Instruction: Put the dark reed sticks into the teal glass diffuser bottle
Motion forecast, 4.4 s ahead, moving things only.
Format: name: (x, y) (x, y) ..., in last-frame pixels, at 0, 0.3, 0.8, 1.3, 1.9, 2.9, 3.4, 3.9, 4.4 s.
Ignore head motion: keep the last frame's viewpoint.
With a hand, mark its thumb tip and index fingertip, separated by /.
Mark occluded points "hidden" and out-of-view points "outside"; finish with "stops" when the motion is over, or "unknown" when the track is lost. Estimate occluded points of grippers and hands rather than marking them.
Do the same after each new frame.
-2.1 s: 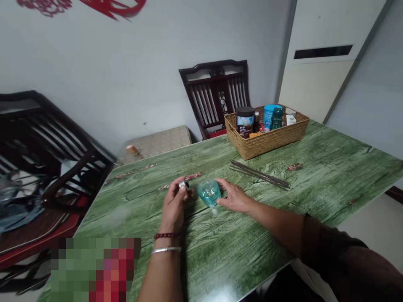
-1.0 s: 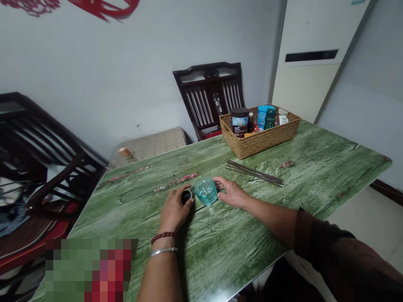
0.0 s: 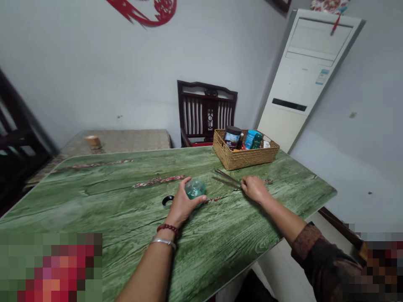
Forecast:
dark reed stick: hidden (233, 148) (206, 157) (214, 166) (202, 161) (190, 163) stops
dark reed stick: hidden hidden hidden hidden hidden hidden (227, 148) (206, 157) (191, 162)
right hand: (245, 184)/(243, 186) (226, 159)/(229, 161) (201, 168)/(203, 169) (239, 170)/(238, 171) (198, 167)/(197, 166) (239, 187)/(236, 185) (226, 147)/(228, 147) (202, 164)/(204, 162) (246, 174)/(244, 176)

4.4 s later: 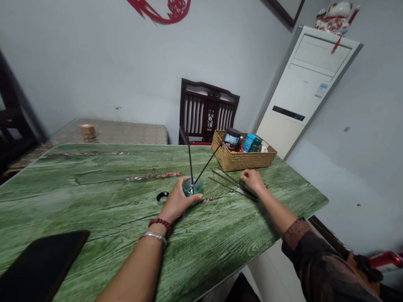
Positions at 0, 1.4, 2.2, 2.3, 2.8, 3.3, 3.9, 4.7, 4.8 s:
dark reed stick: hidden hidden hidden hidden hidden hidden (228, 147) (183, 155) (183, 155)
right hand: (243, 177)/(241, 179) (242, 182)/(241, 183) (199, 157)/(203, 157) (196, 163)/(199, 163) (238, 180)/(237, 182) (239, 187)/(236, 186) (221, 155)/(224, 156) (238, 177)/(236, 178) (241, 183)/(240, 183)

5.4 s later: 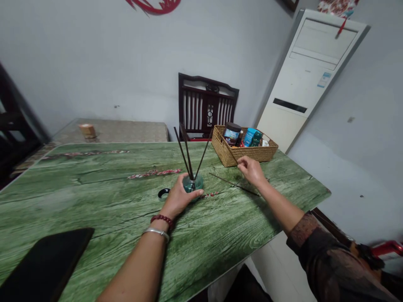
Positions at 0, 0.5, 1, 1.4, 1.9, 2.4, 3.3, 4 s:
dark reed stick: (234, 154) (205, 152) (214, 158) (214, 158) (214, 158) hidden hidden hidden
dark reed stick: (234, 185) (234, 185) (234, 185) (233, 183) (234, 154) (206, 151) hidden hidden
right hand: (239, 166)/(238, 165) (200, 154)/(205, 155) (225, 168)/(223, 169) (242, 185)/(241, 186) (227, 164)/(229, 162) (200, 159)/(204, 161) (217, 183)/(214, 183) (215, 185)/(213, 185)

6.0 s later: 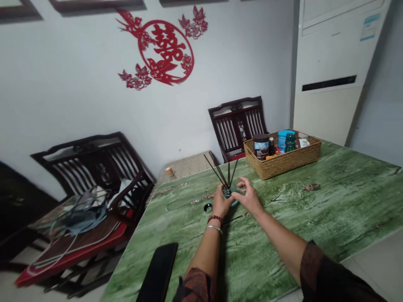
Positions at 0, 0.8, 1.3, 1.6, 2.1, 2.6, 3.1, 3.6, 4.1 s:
teal glass diffuser bottle: (230, 196) (246, 215) (246, 215) (246, 215) (246, 215) (235, 210) stops
silver ring bottle cap: (208, 208) (208, 208) (215, 209) (215, 208) (215, 203) (232, 200) (238, 198) stops
bunch of dark reed sticks: (222, 172) (241, 174) (280, 188) (283, 188) (287, 194) stops
left hand: (235, 196)/(228, 185) (206, 202)/(204, 195) (216, 209)/(218, 199) (216, 209)/(217, 202) (221, 200)/(214, 195) (231, 202)/(228, 198) (232, 203)/(232, 196) (234, 205)/(229, 196) (235, 206)/(230, 193)
right hand: (233, 194)/(238, 180) (232, 173)/(235, 178) (279, 192)/(283, 189) (280, 191)/(284, 186) (259, 217)/(253, 197) (234, 223)/(232, 201) stops

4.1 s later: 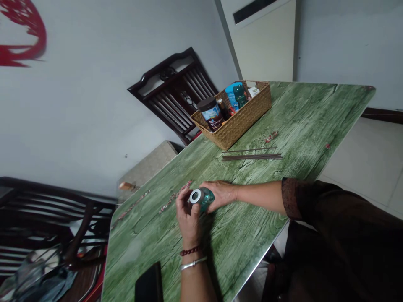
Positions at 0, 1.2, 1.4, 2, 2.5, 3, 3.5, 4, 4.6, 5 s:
left hand: (199, 201)/(190, 189) (205, 198)/(185, 187) (201, 202)/(188, 186) (207, 199)/(190, 187) (205, 198)/(190, 191) (206, 199)/(192, 191) (205, 200)/(192, 192) (172, 240)/(187, 241) (199, 232)/(195, 241) (206, 229)/(196, 240)
right hand: (206, 214)/(199, 193) (207, 213)/(199, 192) (210, 211)/(200, 192) (209, 212)/(201, 192) (210, 212)/(200, 192) (212, 212)/(202, 191) (212, 205)/(204, 192) (219, 167)/(237, 177) (228, 196)/(247, 190) (229, 196)/(247, 191)

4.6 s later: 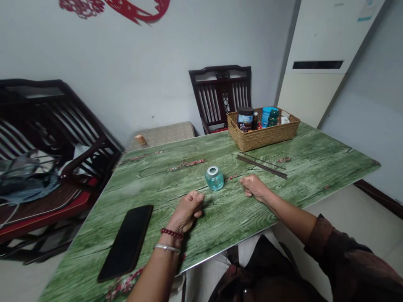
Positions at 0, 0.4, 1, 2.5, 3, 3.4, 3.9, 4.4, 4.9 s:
teal glass diffuser bottle: (215, 180) (215, 180) (215, 180) (208, 174) stops
silver ring bottle cap: (213, 171) (213, 171) (213, 171) (205, 166) (205, 167) (205, 166) (205, 165) (186, 172) (187, 176)
left hand: (205, 194)/(193, 203) (211, 194)/(195, 202) (200, 180)/(193, 179) (200, 167)/(200, 156) (190, 165)/(195, 156) (192, 165)/(195, 156) (208, 171)/(200, 158) (191, 174)/(186, 164) (193, 174)/(187, 168)
right hand: (238, 180)/(250, 186) (238, 180)/(250, 187) (225, 185)/(229, 175) (205, 186)/(206, 168) stops

